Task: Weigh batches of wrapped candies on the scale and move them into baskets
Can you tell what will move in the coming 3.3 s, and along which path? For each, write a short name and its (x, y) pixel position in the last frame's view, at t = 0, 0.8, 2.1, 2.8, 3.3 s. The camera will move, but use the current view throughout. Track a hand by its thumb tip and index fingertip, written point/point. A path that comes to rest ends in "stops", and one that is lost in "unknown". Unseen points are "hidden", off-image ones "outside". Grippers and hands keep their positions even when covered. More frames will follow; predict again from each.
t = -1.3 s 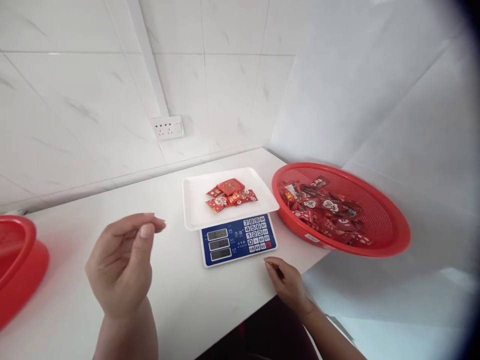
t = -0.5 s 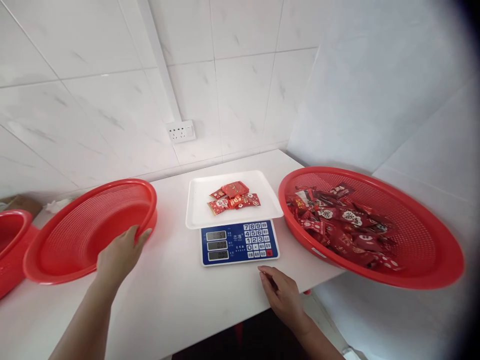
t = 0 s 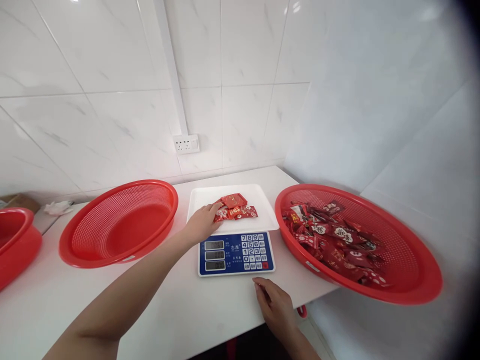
red candy with gold ends: (220, 214) (124, 233) stops
small red candy: (218, 204) (218, 204) (172, 203) hidden hidden
square red candy packet: (234, 200) (234, 200) (229, 203) (177, 191) hidden
dark red candy with white print: (250, 211) (250, 211) hidden hidden (239, 214)
left hand: (222, 221)/(223, 204) (210, 215)/(212, 207) (163, 205)/(172, 203) (159, 240)/(157, 228) (149, 241)/(152, 233)
right hand: (260, 286)/(252, 281) (248, 264)/(242, 260) (226, 202)/(224, 193) (186, 182)/(189, 173) (237, 218)/(237, 203)

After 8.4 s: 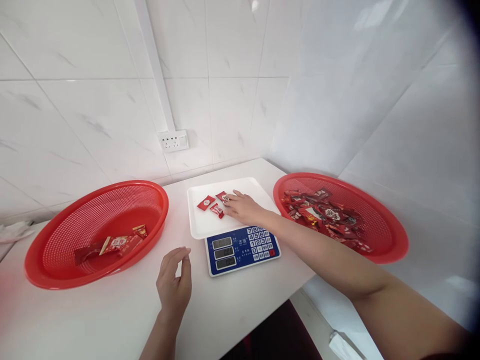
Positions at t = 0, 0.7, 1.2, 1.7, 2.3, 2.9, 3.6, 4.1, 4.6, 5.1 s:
dark red candy packet: hidden hidden hidden hidden hidden (224, 221) (224, 221) (224, 221) (227, 221) (257, 264)
red and gold candy: hidden hidden hidden hidden (297, 201) (230, 200) (223, 203) stops
left hand: (185, 256)/(190, 251) (185, 256)/(188, 250) (184, 253)/(187, 249) (185, 252)/(187, 248) (187, 253)/(189, 249) (187, 253)/(190, 250) (189, 256)/(194, 251) (200, 254)/(203, 246) (229, 224)/(229, 215) (256, 266)/(260, 263)
right hand: (223, 212)/(219, 208) (299, 216)/(294, 212) unknown

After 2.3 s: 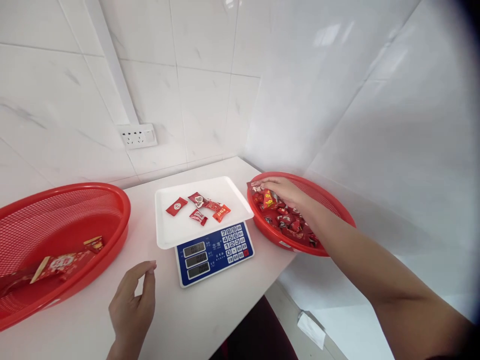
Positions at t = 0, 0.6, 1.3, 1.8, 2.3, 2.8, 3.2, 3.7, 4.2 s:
dark red candy packet: hidden (196, 227) (196, 227) (196, 227) (199, 227) (229, 271) (245, 292) (237, 290) (240, 297)
red and gold candy: (268, 200) (203, 203) (196, 206) stops
left hand: (149, 269)/(152, 263) (150, 269)/(154, 264) (152, 272)/(158, 266) (167, 268)/(170, 258) (200, 229)/(201, 219) (227, 273)/(231, 269) (244, 301)/(242, 285) (247, 298)/(241, 290) (251, 305)/(244, 296)
right hand: (259, 187)/(255, 186) (207, 180)/(209, 184) (248, 266)/(254, 282) (240, 269)/(248, 284) (242, 272)/(246, 285) (245, 289)/(239, 284) (244, 296)/(253, 296) (244, 285)/(252, 291) (241, 302)/(253, 300)

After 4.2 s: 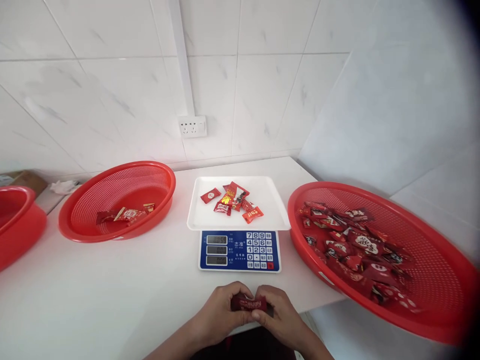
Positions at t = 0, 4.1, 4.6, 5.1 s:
red plastic basket: (18, 223) (126, 229) (132, 205) (127, 207)
left hand: (259, 318)/(254, 304) (93, 201)/(97, 196) (119, 194)/(120, 186) (217, 199)/(214, 194)
right hand: (249, 309)/(264, 315) (247, 288)/(244, 292) stops

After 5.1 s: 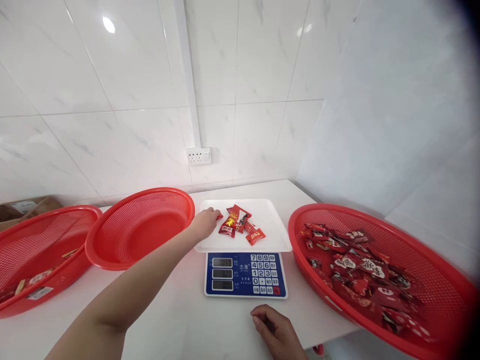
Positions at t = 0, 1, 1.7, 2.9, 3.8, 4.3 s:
flat red candy with round logo: (217, 215) (155, 250) stops
small red candy with white lettering: (227, 230) (224, 231) (153, 229) stops
dark candy with white label: hidden hidden (243, 223) (246, 226) (260, 234) hidden
plain red candy packet: (241, 213) (241, 213) (242, 214) (161, 216) stops
left hand: (222, 221)/(219, 216) (224, 233)/(221, 231) (245, 229)/(239, 215) (247, 230)/(248, 222) (263, 238)/(260, 231) (177, 211)/(168, 198)

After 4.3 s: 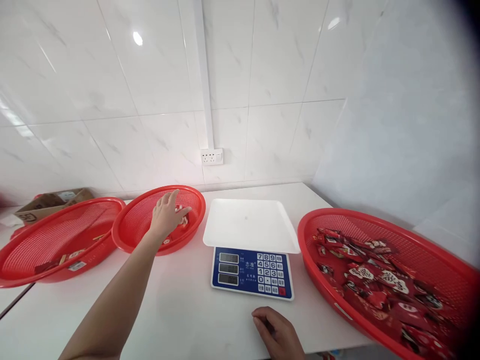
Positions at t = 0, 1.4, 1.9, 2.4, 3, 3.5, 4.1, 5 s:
bunch of red candy packets: hidden hidden hidden hidden (328, 230) (256, 205) (252, 209) (250, 211)
right hand: (256, 316)/(252, 320) (361, 246)/(362, 250) (363, 270)/(359, 254) (321, 269)/(312, 247) (334, 235)/(337, 230) (255, 193)/(264, 193) (252, 202)/(258, 201) (255, 199)/(255, 200)

